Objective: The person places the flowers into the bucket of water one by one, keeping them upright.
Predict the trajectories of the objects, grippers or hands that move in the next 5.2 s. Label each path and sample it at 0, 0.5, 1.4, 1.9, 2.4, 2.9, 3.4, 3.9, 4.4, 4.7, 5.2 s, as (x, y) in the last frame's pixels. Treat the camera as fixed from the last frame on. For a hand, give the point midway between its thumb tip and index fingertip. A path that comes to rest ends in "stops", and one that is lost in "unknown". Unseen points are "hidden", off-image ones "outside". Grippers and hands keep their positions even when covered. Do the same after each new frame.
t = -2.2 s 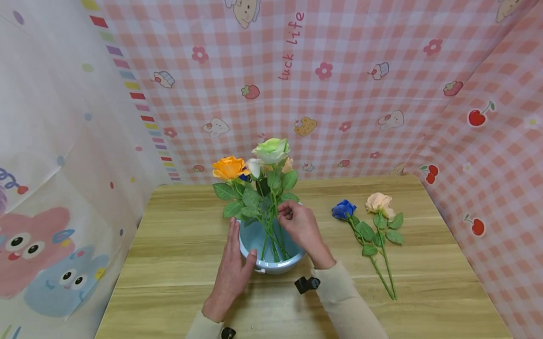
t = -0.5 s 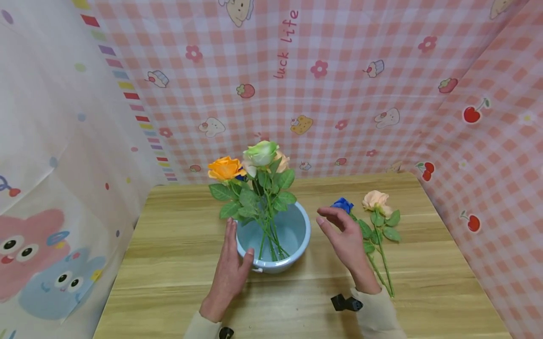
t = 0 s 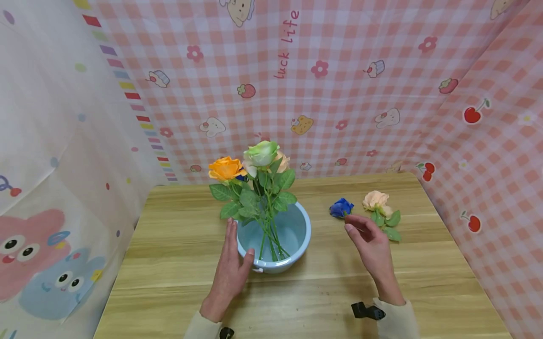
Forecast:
blue rose: (346, 216) (346, 216) (346, 216) (346, 216) (353, 231) (351, 230) (355, 219) (352, 211) (344, 202) (336, 196) (332, 186)
right hand: (343, 218) (360, 226) (367, 243) (366, 248) (363, 252) (362, 252) (361, 241) (361, 235) (357, 229) (350, 223) (340, 217)

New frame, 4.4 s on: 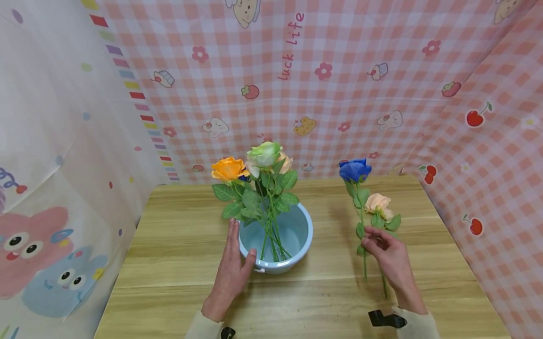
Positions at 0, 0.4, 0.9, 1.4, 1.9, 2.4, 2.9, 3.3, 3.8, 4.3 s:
blue rose: (359, 201) (354, 194) (345, 185) (334, 176) (315, 172) (287, 179) (269, 183) (256, 194) (245, 205) (240, 211)
right hand: (358, 230) (352, 225) (342, 218) (330, 210) (314, 208) (295, 211) (283, 213) (277, 219) (270, 224) (267, 226)

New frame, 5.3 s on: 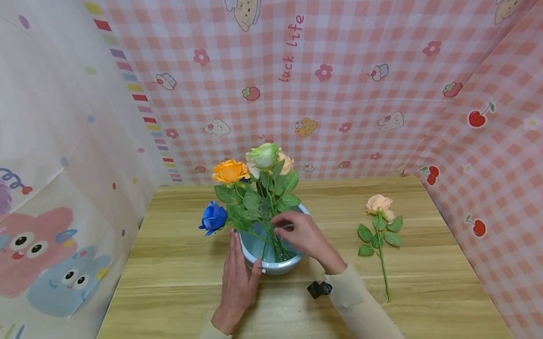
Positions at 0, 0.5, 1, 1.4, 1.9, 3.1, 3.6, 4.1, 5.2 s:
right hand: (272, 224) (303, 217) (338, 212) (361, 213) (376, 219) (378, 241) (375, 245) (375, 246) (380, 243)

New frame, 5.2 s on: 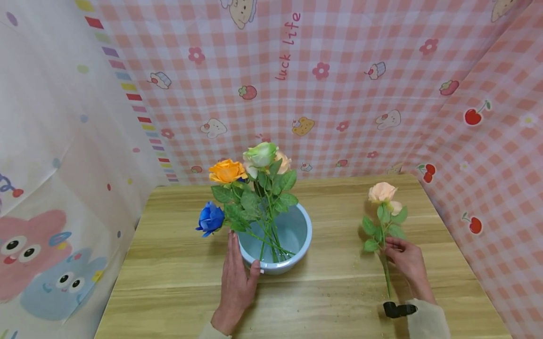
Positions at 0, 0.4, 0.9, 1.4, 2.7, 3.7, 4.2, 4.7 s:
peach rose with bud: (382, 224) (381, 218) (379, 210) (378, 206) (369, 200) (329, 191) (308, 187) (280, 197)
right hand: (378, 241) (378, 236) (377, 230) (375, 226) (366, 221) (333, 213) (311, 210) (289, 214)

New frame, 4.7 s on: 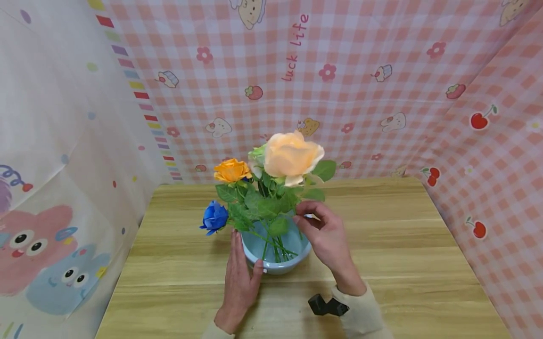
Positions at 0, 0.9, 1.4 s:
peach rose with bud: (290, 196) (262, 210) (258, 211)
right hand: (293, 214) (275, 228) (273, 227)

